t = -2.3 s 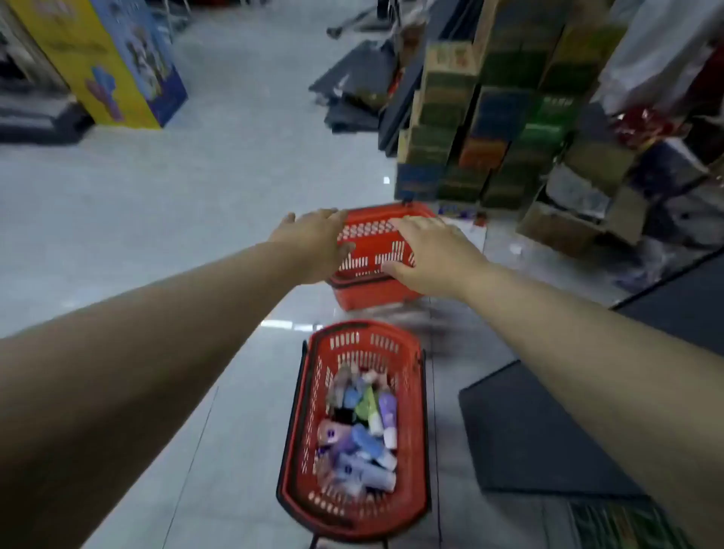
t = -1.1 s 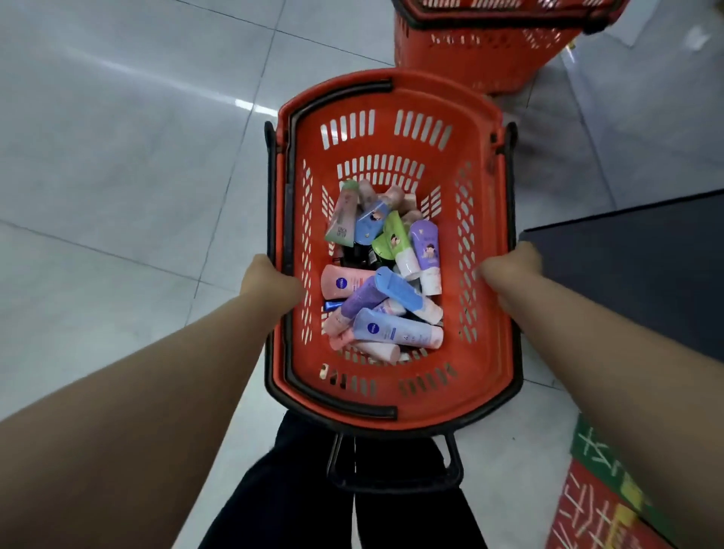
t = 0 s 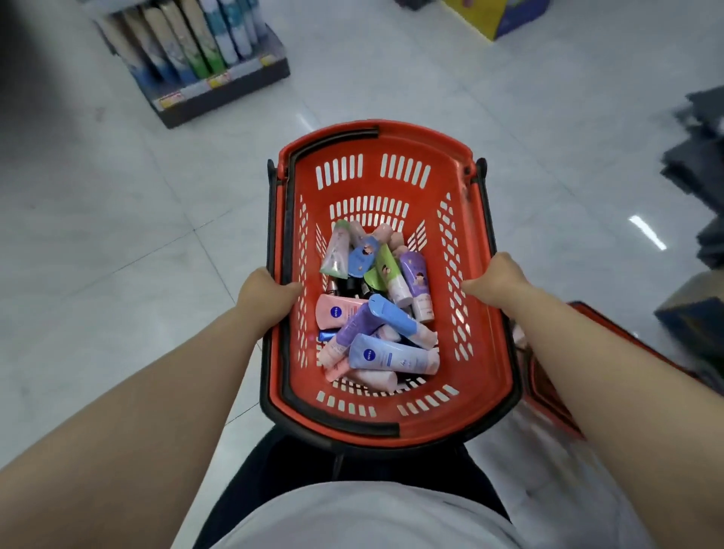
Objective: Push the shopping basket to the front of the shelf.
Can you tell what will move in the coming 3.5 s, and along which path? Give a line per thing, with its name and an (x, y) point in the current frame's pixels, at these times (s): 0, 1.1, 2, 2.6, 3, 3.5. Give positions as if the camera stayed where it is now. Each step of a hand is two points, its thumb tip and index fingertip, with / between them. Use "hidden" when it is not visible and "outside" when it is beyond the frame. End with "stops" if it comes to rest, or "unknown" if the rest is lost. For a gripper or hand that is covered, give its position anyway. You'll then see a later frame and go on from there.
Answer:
red shopping basket: (385, 289) outside outside outside outside outside
left hand: (304, 278)/(283, 277) (44, 1)/(43, 21) outside outside outside outside
right hand: (454, 283)/(479, 269) outside outside outside outside outside

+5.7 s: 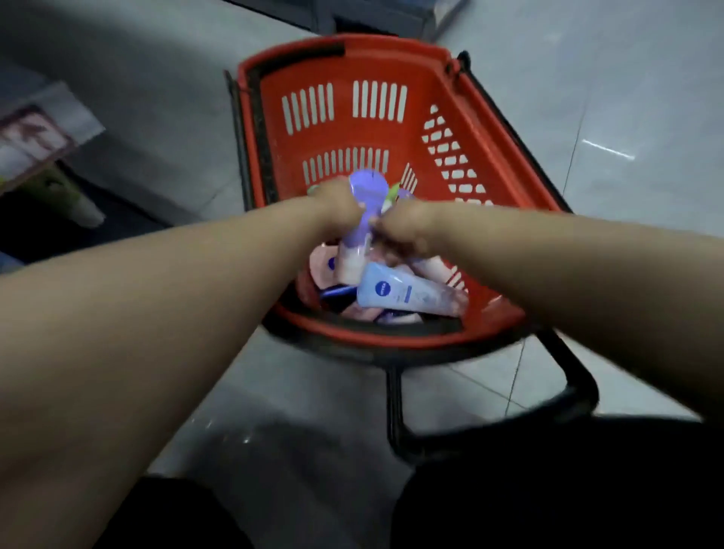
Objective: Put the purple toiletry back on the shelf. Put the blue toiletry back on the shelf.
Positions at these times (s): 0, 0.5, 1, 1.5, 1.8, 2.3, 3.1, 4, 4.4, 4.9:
purple tube with white cap: (361, 221) hidden hidden hidden hidden hidden outside hidden hidden hidden
left hand: (359, 203)/(354, 203) outside unknown
right hand: (372, 228)/(371, 230) outside unknown

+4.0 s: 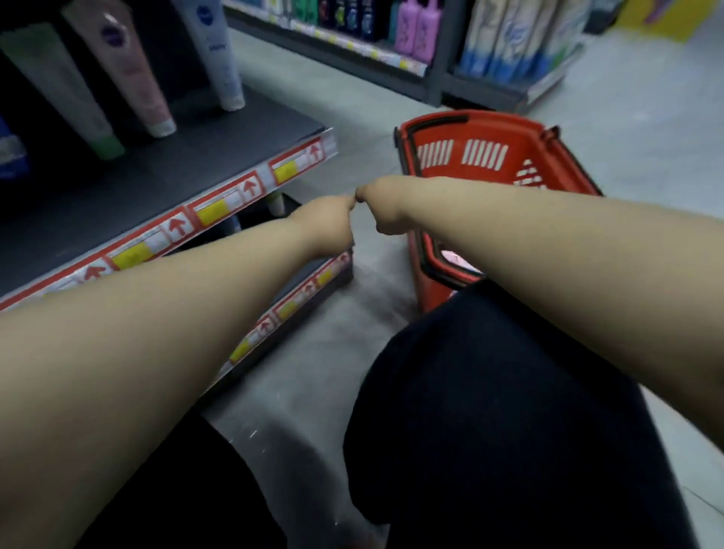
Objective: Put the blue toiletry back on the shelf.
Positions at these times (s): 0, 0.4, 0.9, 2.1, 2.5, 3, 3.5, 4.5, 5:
purple tube with white cap: (493, 233) (493, 233) (493, 233) hidden (470, 212) (374, 165) (252, 252) (240, 263) (240, 263)
left hand: (340, 228)/(353, 196) (454, 228)/(465, 212) (482, 234)/(480, 228) (480, 259)/(470, 269) (486, 219)/(477, 229) (383, 179)/(390, 166) (255, 280)/(260, 262) (296, 243)/(304, 235) (467, 233)/(473, 214)
right hand: (380, 214)/(361, 189) (490, 232)/(477, 208) (504, 238)/(503, 213) (481, 268)/(490, 255) (477, 241)/(480, 243) (374, 195)/(370, 188) (252, 265)/(264, 250) (331, 209)/(314, 186) (498, 240)/(490, 217)

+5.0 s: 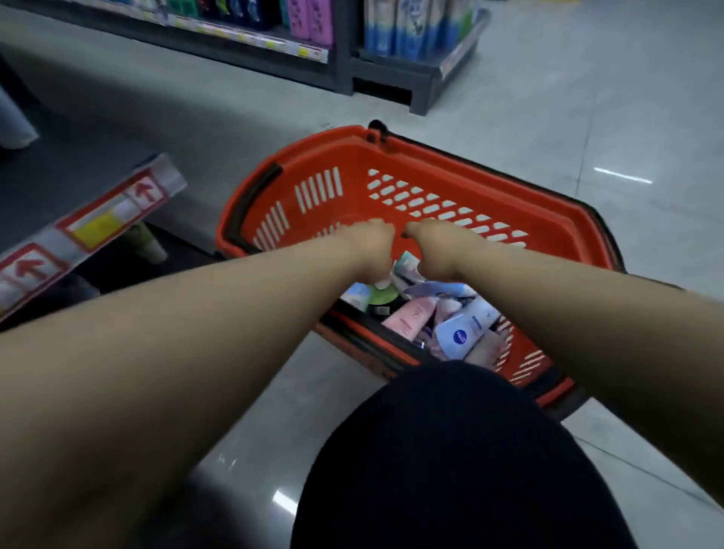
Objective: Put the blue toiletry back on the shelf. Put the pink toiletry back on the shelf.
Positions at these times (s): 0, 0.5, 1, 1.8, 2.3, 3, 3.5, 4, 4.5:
bright blue tube with white cap: (441, 290) (419, 269) (356, 197) (120, 280) (141, 321) (130, 318) stops
pale blue Nivea tube: (467, 328) (467, 328) (467, 328) (467, 328) (467, 328) (467, 328) (467, 328) (457, 328) (386, 209)
left hand: (378, 258)/(385, 230) (393, 290)/(386, 290) (378, 226)/(368, 233) (145, 326)/(148, 302) (160, 354)/(168, 338) (153, 306)/(167, 269) (390, 269)/(398, 250) (421, 316)/(416, 321) (417, 244)/(395, 235)
right hand: (417, 260)/(406, 230) (427, 279)/(425, 269) (338, 191)/(347, 192) (117, 322)/(149, 267) (133, 352)/(162, 308) (198, 256)/(182, 222) (429, 269)/(412, 245) (459, 330)/(447, 317) (378, 195)/(402, 198)

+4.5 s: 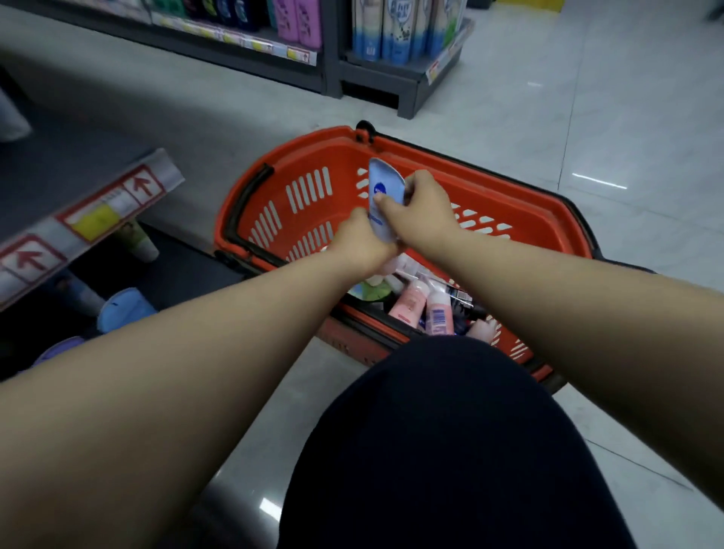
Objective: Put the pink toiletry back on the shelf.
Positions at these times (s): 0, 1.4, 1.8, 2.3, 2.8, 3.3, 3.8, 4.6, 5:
bright blue tube with white cap: (124, 310) (140, 325) (119, 347) hidden hidden hidden (99, 337) stops
pale blue Nivea tube: (386, 204) (153, 283) (130, 300) (135, 301) (140, 301) stops
pink Nivea tube: (409, 303) (409, 303) (409, 303) (409, 303) (409, 303) (409, 303) (401, 266) (141, 114) outside
left hand: (414, 239)/(392, 231) (123, 335)/(118, 315) (102, 346)/(95, 326) (110, 305)/(112, 281) (326, 236)/(332, 219) (372, 308)/(371, 305) (382, 261)/(377, 265) (227, 143)/(213, 140) outside
right hand: (377, 193)/(400, 196) (134, 290)/(178, 258) (112, 315)/(154, 274) (167, 261)/(157, 238) (374, 241)/(362, 214) (410, 312)/(389, 298) (402, 282)/(414, 259) (203, 196)/(212, 173) outside

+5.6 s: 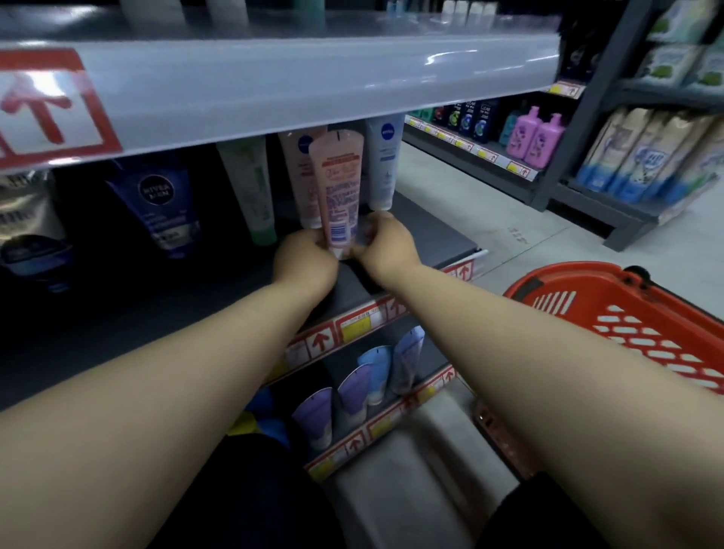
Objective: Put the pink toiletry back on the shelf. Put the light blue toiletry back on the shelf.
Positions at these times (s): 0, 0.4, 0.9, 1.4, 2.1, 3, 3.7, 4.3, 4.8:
pink Nivea tube: outside outside outside (698, 541) (703, 358) (386, 201) (380, 216) hidden hidden
left hand: (328, 246)/(339, 237) (462, 296)/(456, 276) (601, 374)/(603, 353) (649, 465)/(639, 458) (687, 368)/(675, 375) (379, 245)/(365, 217) (484, 295)/(484, 281) (602, 389)/(604, 376) (549, 396)/(539, 389)
right hand: (341, 247)/(363, 223) (460, 296)/(453, 262) (634, 395)/(619, 356) (657, 465)/(682, 446) (711, 373)/(705, 379) (370, 259)/(387, 231) (498, 305)/(502, 250) (650, 421)/(648, 384) (556, 404)/(557, 392)

